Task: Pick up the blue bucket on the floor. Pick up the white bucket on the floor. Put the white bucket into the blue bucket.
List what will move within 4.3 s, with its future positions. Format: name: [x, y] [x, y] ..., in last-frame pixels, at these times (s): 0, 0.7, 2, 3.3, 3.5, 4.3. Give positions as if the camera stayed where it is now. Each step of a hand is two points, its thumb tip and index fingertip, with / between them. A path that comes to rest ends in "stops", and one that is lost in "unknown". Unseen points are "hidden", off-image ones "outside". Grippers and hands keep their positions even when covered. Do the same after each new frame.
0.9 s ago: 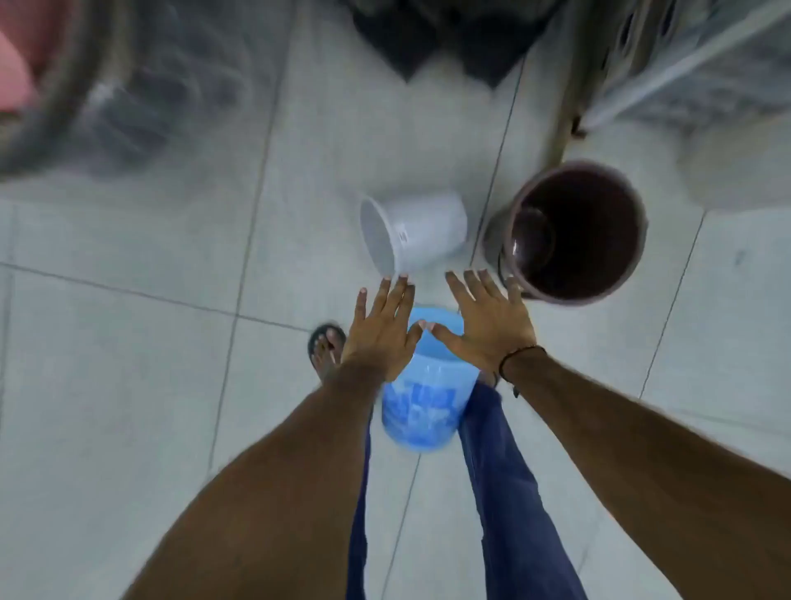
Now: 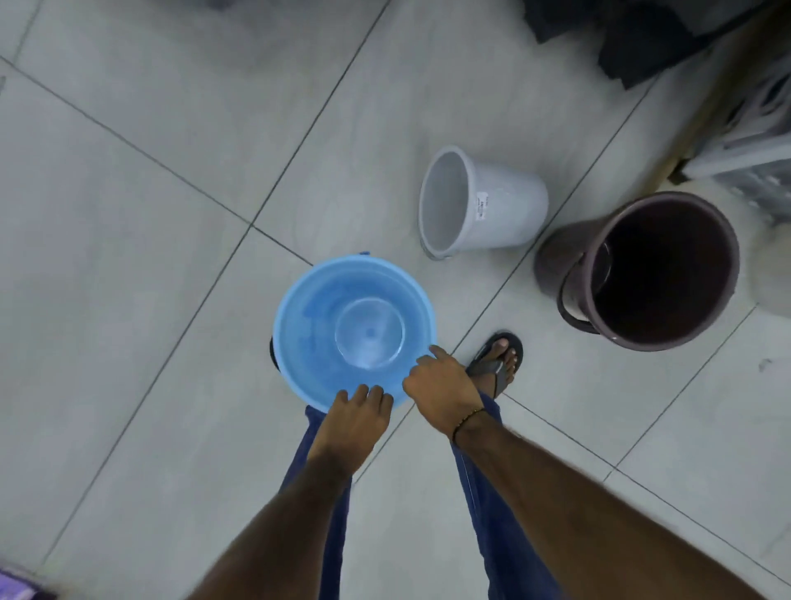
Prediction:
blue plastic bucket: [355, 332] [344, 360] [370, 368] stops
white plastic bucket: [482, 204] [482, 204] [432, 165] [318, 290] [339, 368] [375, 357]
left hand: [348, 430]/[367, 425] [406, 400]/[397, 387] [418, 228]/[419, 216] [294, 526]/[300, 514] [315, 543]/[320, 523] [340, 427]/[340, 429]
right hand: [432, 385]/[427, 399] [451, 338]/[425, 312] [486, 192]/[481, 202] [454, 415]/[427, 416] [415, 461]/[403, 458] [416, 368]/[430, 348]

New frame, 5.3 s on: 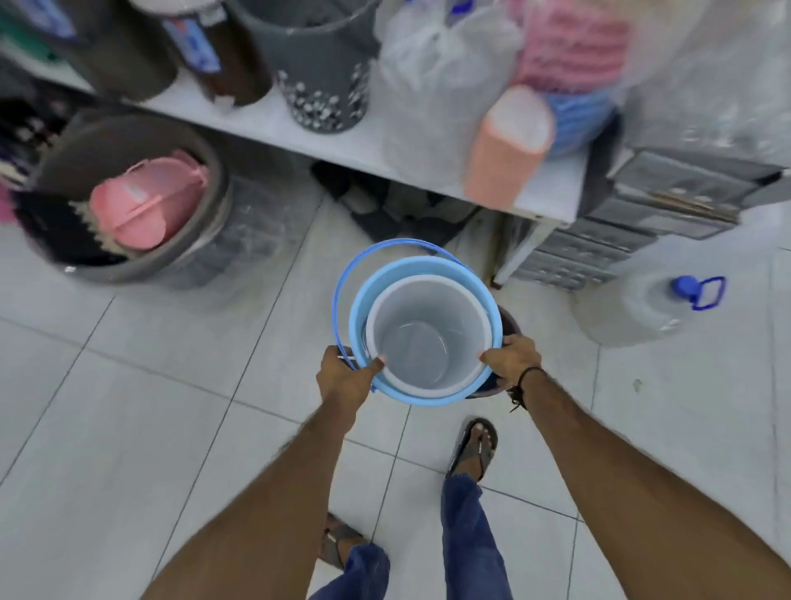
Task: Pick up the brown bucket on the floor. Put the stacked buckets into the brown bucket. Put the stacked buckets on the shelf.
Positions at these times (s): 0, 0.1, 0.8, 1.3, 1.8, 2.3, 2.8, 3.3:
blue plastic bucket: [425, 330] [458, 318] [477, 350] [478, 353] [452, 368] [336, 217] outside outside
white plastic bucket: [428, 335] [462, 322] [483, 347] [482, 351] [457, 369] [329, 214] outside outside
brown plastic bucket: [508, 327] [508, 327] hidden hidden [449, 413] [345, 301] outside outside
left hand: [385, 357]/[358, 356] [424, 342]/[396, 338] [458, 357]/[430, 359] [463, 367]/[435, 359] [429, 381]/[401, 375] [249, 233]/[230, 228] outside outside
right hand: [480, 359]/[492, 353] [515, 347]/[529, 342] [515, 360]/[525, 361] [513, 355]/[527, 345] [496, 378]/[500, 372] [402, 246]/[424, 246] outside outside

